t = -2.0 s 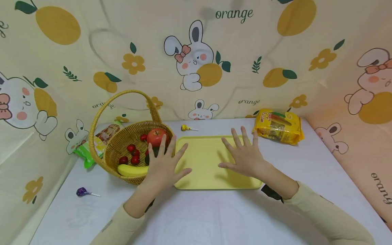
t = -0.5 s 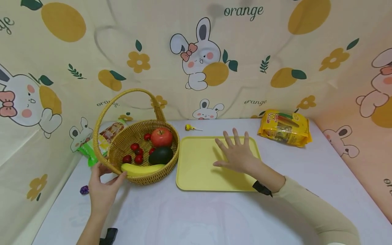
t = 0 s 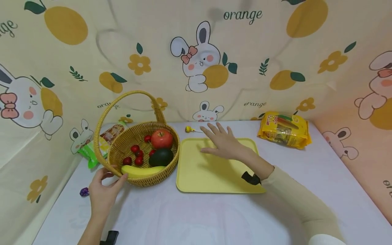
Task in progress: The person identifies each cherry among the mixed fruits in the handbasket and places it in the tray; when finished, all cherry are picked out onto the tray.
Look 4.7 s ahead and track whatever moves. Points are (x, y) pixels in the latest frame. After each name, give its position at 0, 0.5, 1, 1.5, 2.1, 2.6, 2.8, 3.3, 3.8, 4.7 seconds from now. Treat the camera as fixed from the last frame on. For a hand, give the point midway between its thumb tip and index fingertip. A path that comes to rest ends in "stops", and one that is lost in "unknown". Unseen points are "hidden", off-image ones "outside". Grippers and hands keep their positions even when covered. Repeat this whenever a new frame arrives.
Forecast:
red cherry: (139, 161) (139, 161) (139, 161) (139, 161) (138, 162) (136, 148) (163, 135) (188, 141) stops
right hand: (204, 138) (159, 124) (132, 145) (130, 162) (136, 167) (139, 149) (163, 137) (190, 142) (189, 143) (124, 143)

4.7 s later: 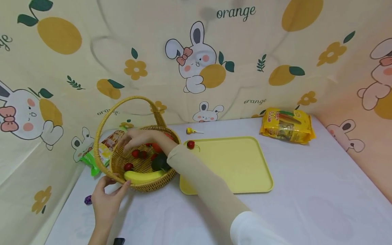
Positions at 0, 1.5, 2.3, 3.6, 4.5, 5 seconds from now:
red cherry: (129, 167) (128, 163) (197, 136) (206, 143) stops
red cherry: (136, 154) (136, 154) (136, 154) (136, 154) (135, 161) (134, 165)
right hand: (125, 149) (130, 163) (199, 136) (178, 117) (129, 158) (136, 169)

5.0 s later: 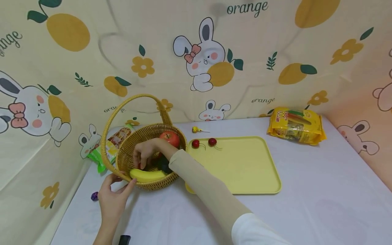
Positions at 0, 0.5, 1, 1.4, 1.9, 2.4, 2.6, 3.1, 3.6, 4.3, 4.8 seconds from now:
red cherry: (140, 163) (153, 141) (219, 134) (229, 140) (233, 143) stops
red cherry: (155, 141) (155, 141) (155, 141) (155, 141) (155, 141) (155, 141) (155, 141) hidden hidden (142, 166) (137, 154)
right hand: (142, 167) (156, 142) (220, 135) (230, 142) (233, 144) (178, 126) (149, 132) (138, 143) (137, 148) (143, 167) (139, 157)

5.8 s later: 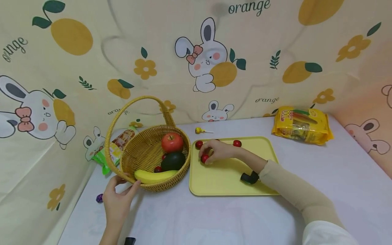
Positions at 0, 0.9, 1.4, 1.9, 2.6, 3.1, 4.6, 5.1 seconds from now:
red cherry: (165, 157) hidden hidden hidden hidden hidden hidden (153, 169)
right hand: (206, 160) (149, 157) (138, 160) (138, 162) (142, 164) (146, 167) (152, 173) (152, 172)

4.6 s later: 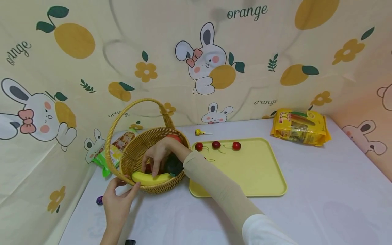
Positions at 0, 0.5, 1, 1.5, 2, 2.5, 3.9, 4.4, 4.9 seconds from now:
red cherry: hidden (154, 170) (170, 151) (223, 158) (220, 160) hidden (221, 160) stops
dark red cherry: (148, 168) (148, 168) (148, 168) (148, 168) (148, 168) (148, 168) (142, 155) (199, 143) (240, 155)
right hand: (152, 174) (152, 174) (172, 155) (224, 159) (219, 158) (150, 141) (143, 160) (197, 147) (240, 158)

